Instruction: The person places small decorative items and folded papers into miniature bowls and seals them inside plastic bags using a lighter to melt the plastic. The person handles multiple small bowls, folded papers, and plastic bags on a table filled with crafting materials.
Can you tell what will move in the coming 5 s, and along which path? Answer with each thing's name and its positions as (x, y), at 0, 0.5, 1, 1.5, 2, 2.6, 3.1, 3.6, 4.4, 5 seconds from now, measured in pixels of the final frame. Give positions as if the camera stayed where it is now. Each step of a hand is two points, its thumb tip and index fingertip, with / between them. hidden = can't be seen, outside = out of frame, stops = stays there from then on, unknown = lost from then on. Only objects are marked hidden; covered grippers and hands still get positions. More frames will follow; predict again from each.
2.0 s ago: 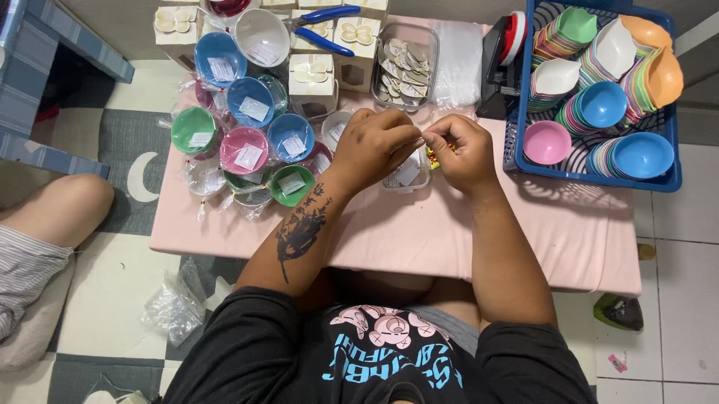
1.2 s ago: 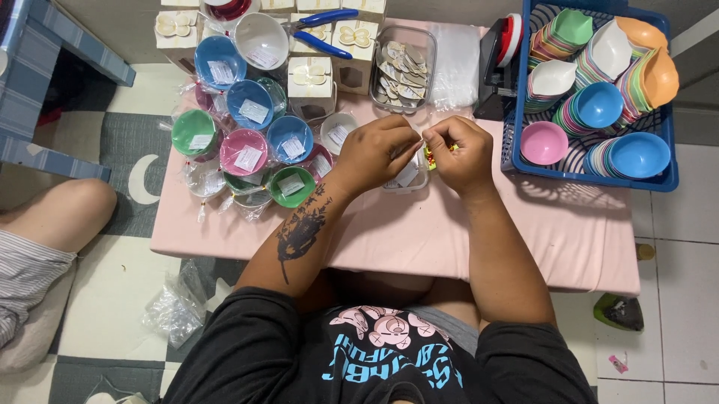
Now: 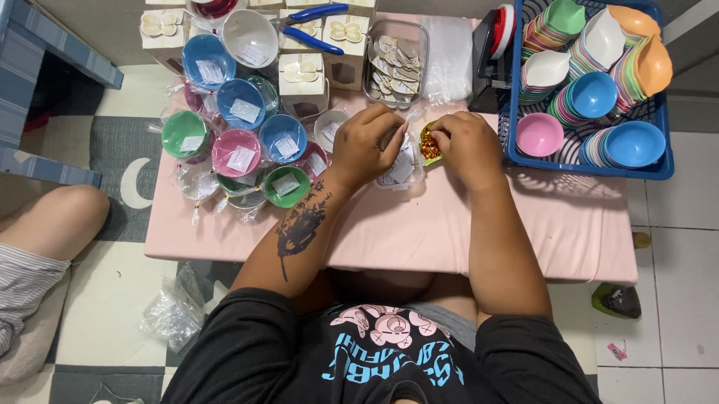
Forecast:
gold twist tie: hidden (438, 123) (430, 131) (417, 125) (415, 124) (413, 127) (415, 127) (412, 124) (409, 128) (411, 131)
right hand: (435, 135)/(434, 131) (440, 119)/(438, 117) (436, 137)/(435, 129) (419, 123)/(418, 118) (419, 121)/(423, 121) (418, 125)/(422, 115) (420, 128)/(420, 120) (419, 124)/(419, 122) (410, 129)/(416, 123) (410, 133)/(414, 117)

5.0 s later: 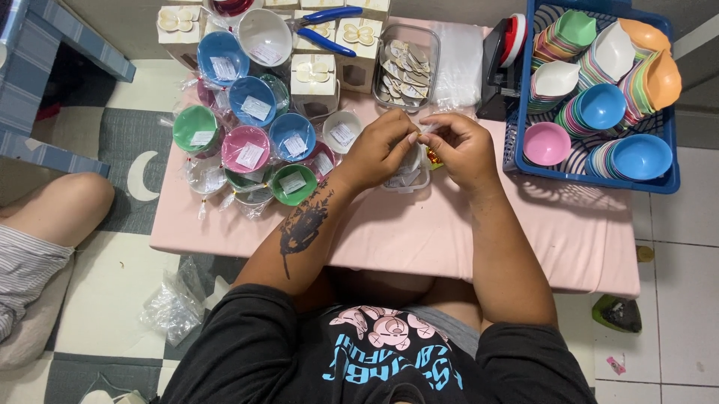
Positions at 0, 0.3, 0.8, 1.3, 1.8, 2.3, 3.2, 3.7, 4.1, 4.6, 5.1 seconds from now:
left hand: (413, 133)/(418, 141) (415, 137)/(421, 140) (416, 132)/(421, 126) (419, 133)/(429, 125) (418, 130)/(427, 123) (419, 135)/(424, 128) (419, 133)/(420, 125) (421, 132)/(422, 122) (422, 133)/(423, 125) (421, 131)/(420, 121) (419, 131)/(419, 121)
right hand: (419, 137)/(424, 121) (418, 136)/(423, 124) (421, 127)/(423, 125) (429, 122)/(429, 122) (430, 125)/(435, 127) (422, 129)/(431, 127) (425, 131)/(432, 120) (426, 130)/(431, 122) (422, 131)/(428, 126) (425, 127)/(431, 120) (427, 128)/(427, 122)

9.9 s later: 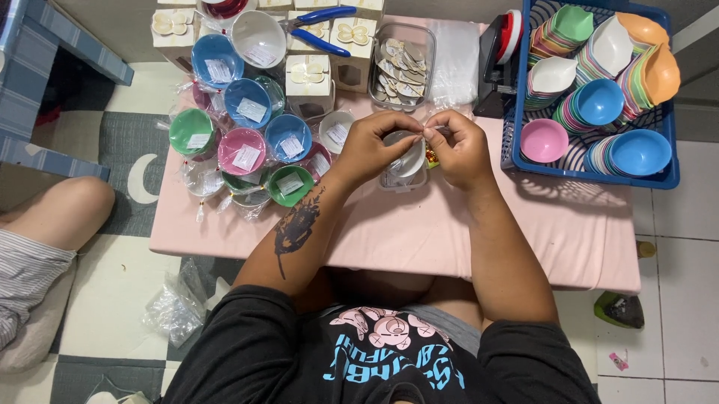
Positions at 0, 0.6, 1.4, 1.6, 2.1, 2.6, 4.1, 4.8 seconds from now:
white bowl in clear plastic bag: (403, 155) (399, 157) (417, 124) (428, 108) (403, 94) (393, 96) (253, 104) (254, 103)
left hand: (418, 140)/(421, 127) (408, 122)/(415, 112) (390, 110)/(397, 86) (398, 116)/(388, 75) (403, 115)/(386, 77) (382, 109)/(372, 79) (236, 91)/(232, 73) (323, 106)/(317, 90)
right hand: (426, 130)/(423, 129) (424, 129)/(422, 127) (453, 113)/(453, 116) (468, 106)/(466, 114) (417, 134)/(421, 128) (444, 119)/(442, 109) (430, 126)/(427, 122) (443, 116)/(439, 108)

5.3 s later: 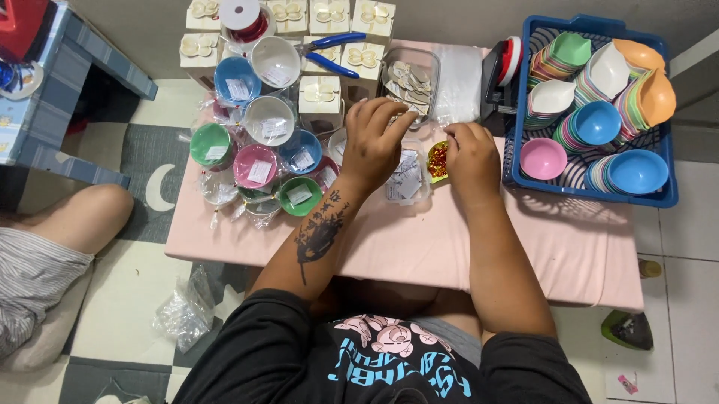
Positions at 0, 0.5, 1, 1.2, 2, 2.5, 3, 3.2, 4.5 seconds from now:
clear plastic bag: hidden hidden hidden hidden (457, 89) (445, 120) (425, 127) stops
left hand: (399, 120)/(414, 115) (401, 133)/(417, 128) (403, 134)/(418, 130) (405, 137)/(419, 130) (403, 140)/(419, 132) (409, 139)/(419, 123) (400, 127)/(392, 96) (392, 120)/(376, 90) (381, 120)/(387, 95)
right hand: (452, 137)/(448, 131) (451, 146)/(450, 139) (447, 139)/(455, 113) (444, 133)/(454, 108) (448, 125)/(453, 124) (469, 111)/(469, 116) (454, 115)/(480, 99) (458, 112)/(477, 108) (457, 114)/(462, 109)

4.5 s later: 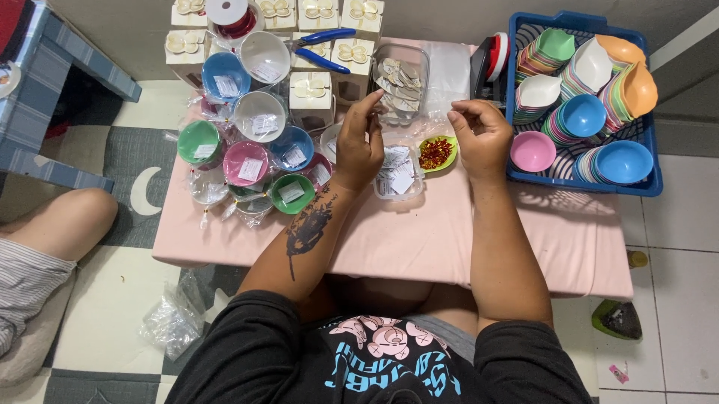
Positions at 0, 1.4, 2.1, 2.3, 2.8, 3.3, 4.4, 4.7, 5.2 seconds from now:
clear plastic bag: (416, 121) (394, 112) (375, 98) (365, 113) (354, 115) (352, 110) (373, 119) stops
pink miniature bowl: (532, 151) (532, 151) (532, 151) (532, 151) (532, 151) (532, 151) (539, 139) (446, 142) (421, 147)
left hand: (374, 117)/(380, 91) (369, 110)/(352, 79) (378, 116)/(388, 97) (375, 113)/(384, 82) (358, 101)/(351, 75) (360, 106)/(354, 78) (375, 109)/(370, 81) (359, 105)/(365, 84) (373, 111)/(369, 78)
right hand: (449, 110)/(454, 105) (443, 132)/(434, 101) (384, 177)/(376, 140) (380, 184)/(368, 148) (401, 157)/(400, 146) (459, 124)/(454, 116) (565, 138)/(569, 142) (473, 138)/(470, 145) (442, 143)/(444, 152)

